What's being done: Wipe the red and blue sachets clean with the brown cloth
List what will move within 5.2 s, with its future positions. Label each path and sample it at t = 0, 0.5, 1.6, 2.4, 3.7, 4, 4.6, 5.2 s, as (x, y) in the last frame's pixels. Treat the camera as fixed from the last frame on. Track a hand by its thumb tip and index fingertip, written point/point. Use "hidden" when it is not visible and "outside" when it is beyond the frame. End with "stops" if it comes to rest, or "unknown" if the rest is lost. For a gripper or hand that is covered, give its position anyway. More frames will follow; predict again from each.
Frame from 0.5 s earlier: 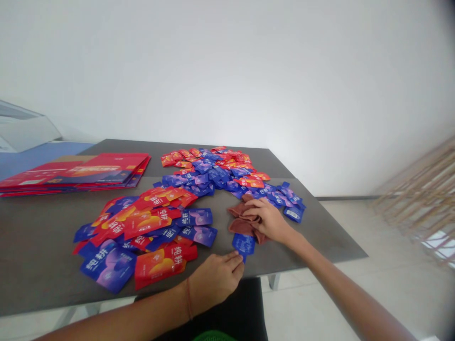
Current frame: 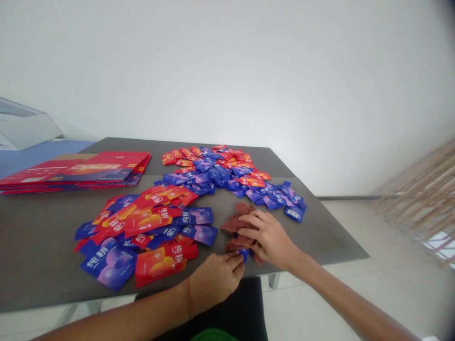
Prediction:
brown cloth: (242, 231) (243, 227) (277, 217) (277, 216) (275, 217) (274, 217) (239, 239) (245, 224)
blue sachet: (245, 241) (245, 239) (247, 231) (247, 225) (245, 237) stops
left hand: (238, 274)/(245, 265) (238, 274)/(245, 265) (250, 268)/(242, 267) (262, 255)/(256, 256) (231, 245)/(234, 244) (228, 266)/(236, 260) (229, 272)/(238, 265) (229, 274)/(238, 263)
right hand: (249, 241)/(236, 235) (250, 234)/(238, 229) (289, 213)/(289, 207) (288, 213)/(288, 208) (285, 215)/(285, 208) (284, 214)/(284, 208) (247, 256)/(233, 246) (253, 230)/(239, 225)

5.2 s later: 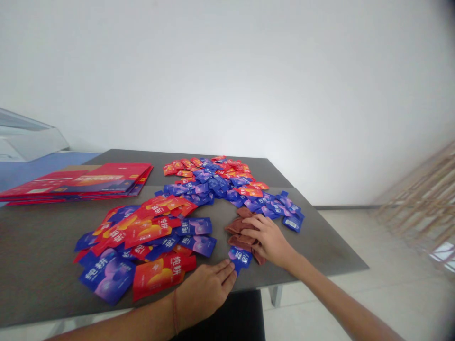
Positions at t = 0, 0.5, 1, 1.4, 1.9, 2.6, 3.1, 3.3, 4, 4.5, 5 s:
brown cloth: (244, 234) (239, 241) (238, 242) (249, 229) (289, 221) (283, 227) stops
blue sachet: (242, 249) (241, 254) (241, 253) (242, 249) (243, 248) (247, 240) (236, 232) (198, 205) (170, 217) stops
left hand: (228, 287)/(237, 276) (228, 285)/(237, 274) (227, 284)/(237, 274) (226, 286)/(236, 276) (225, 285)/(235, 275) (255, 254)/(240, 241) (243, 241)/(224, 235) (200, 216)/(188, 210) (168, 206)/(170, 197) (169, 182)/(169, 184) (185, 190)/(184, 185)
right hand: (252, 241)/(238, 235) (248, 252)/(233, 244) (245, 255)/(233, 248) (257, 234)/(245, 227) (298, 218)/(297, 211) (290, 228)/(289, 222) (289, 230)/(289, 223) stops

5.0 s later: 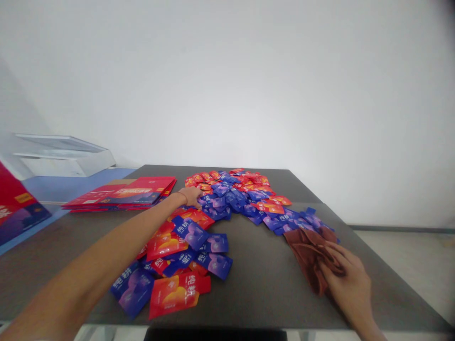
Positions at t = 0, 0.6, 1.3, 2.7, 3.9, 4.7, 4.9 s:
brown cloth: (311, 255) (311, 253) (310, 252) (311, 253) (310, 252) (267, 269) (268, 257)
blue sachet: hidden hidden (260, 250) (254, 254) (270, 267) (269, 271) (269, 273)
left hand: (204, 203)/(204, 197) (204, 198)/(212, 182) (265, 253)/(262, 252) (256, 293)/(260, 291) (261, 314)/(265, 308) stops
right hand: (320, 259)/(321, 249) (319, 257)/(318, 248) (319, 255)/(316, 246) (320, 256)/(317, 246) (317, 262)/(312, 249) (274, 298)/(258, 281) (275, 278)/(260, 266)

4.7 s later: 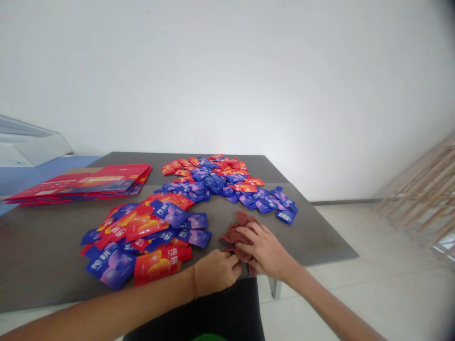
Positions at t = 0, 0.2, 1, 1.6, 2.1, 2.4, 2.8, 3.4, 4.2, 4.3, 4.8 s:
brown cloth: (240, 238) (241, 229) (243, 224) (247, 222) (257, 216) (263, 212) (263, 213) (262, 213) (260, 216) (260, 215) (254, 211)
blue sachet: (242, 240) (242, 241) (241, 240) (242, 239) (243, 237) (243, 237) (243, 235) (235, 225) (232, 231) stops
left hand: (237, 271)/(237, 269) (236, 271)/(236, 268) (235, 271)/(237, 268) (235, 271)/(237, 268) (234, 271)/(236, 268) (234, 270)/(235, 269) (231, 261)/(233, 262) (224, 239)/(230, 237) (225, 266)/(230, 259) (227, 267)/(233, 259) (228, 271)/(233, 259)
right hand: (245, 258)/(233, 248) (247, 243)/(235, 236) (248, 233)/(237, 224) (250, 230)/(242, 223) unknown

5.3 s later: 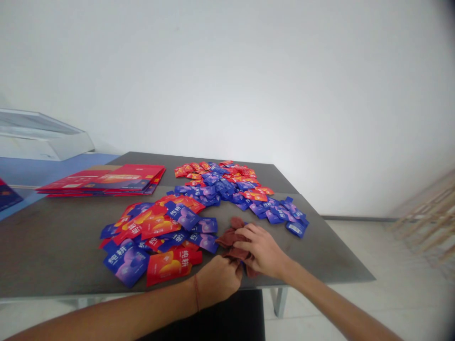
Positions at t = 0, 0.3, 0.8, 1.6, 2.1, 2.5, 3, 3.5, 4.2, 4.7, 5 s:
brown cloth: (237, 242) (239, 226) (238, 228) (239, 220) (270, 209) (286, 225) stops
blue sachet: (240, 241) (240, 243) (239, 243) (241, 241) (240, 237) (242, 238) (241, 240) (233, 234) (168, 200) (166, 205) (164, 206)
left hand: (238, 276)/(241, 271) (237, 276)/(241, 268) (237, 275)/(241, 269) (235, 277)/(241, 267) (234, 274)/(240, 266) (240, 246)/(239, 245) (252, 236)/(244, 217) (242, 230)/(235, 213) (171, 206)/(182, 193) (173, 205)/(177, 197) (158, 194)/(163, 188)
right hand: (244, 255)/(233, 248) (243, 232)/(235, 230) (245, 240)/(234, 233) (246, 228)/(237, 225) (279, 207)/(276, 199) (297, 226)/(297, 221) (294, 229)/(293, 223) (290, 232)/(288, 223) (291, 234)/(289, 225) stops

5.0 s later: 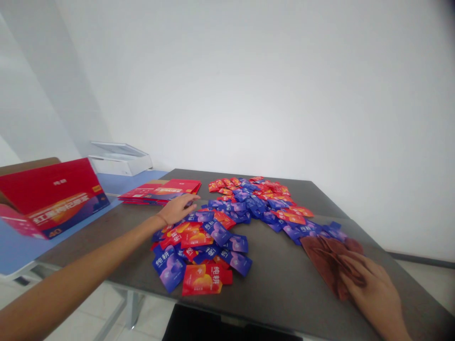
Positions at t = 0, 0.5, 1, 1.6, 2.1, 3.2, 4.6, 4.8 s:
brown cloth: (332, 261) (334, 263) (331, 259) (274, 246) (273, 247) (277, 244) (323, 269) (324, 269)
blue sachet: hidden hidden hidden hidden hidden (257, 194) (284, 276) (283, 276)
left hand: (196, 206)/(199, 201) (156, 227)/(165, 219) (158, 227)/(167, 219) (158, 228)/(167, 220) (220, 207)/(225, 204) (259, 191)/(256, 199) (279, 335)/(287, 333) (283, 326)/(288, 323)
right hand: (342, 271)/(340, 259) (344, 272)/(341, 259) (334, 265)/(330, 251) (279, 256)/(272, 245) (279, 256)/(272, 244) (282, 253)/(277, 242) (328, 280)/(321, 264) (328, 279)/(321, 265)

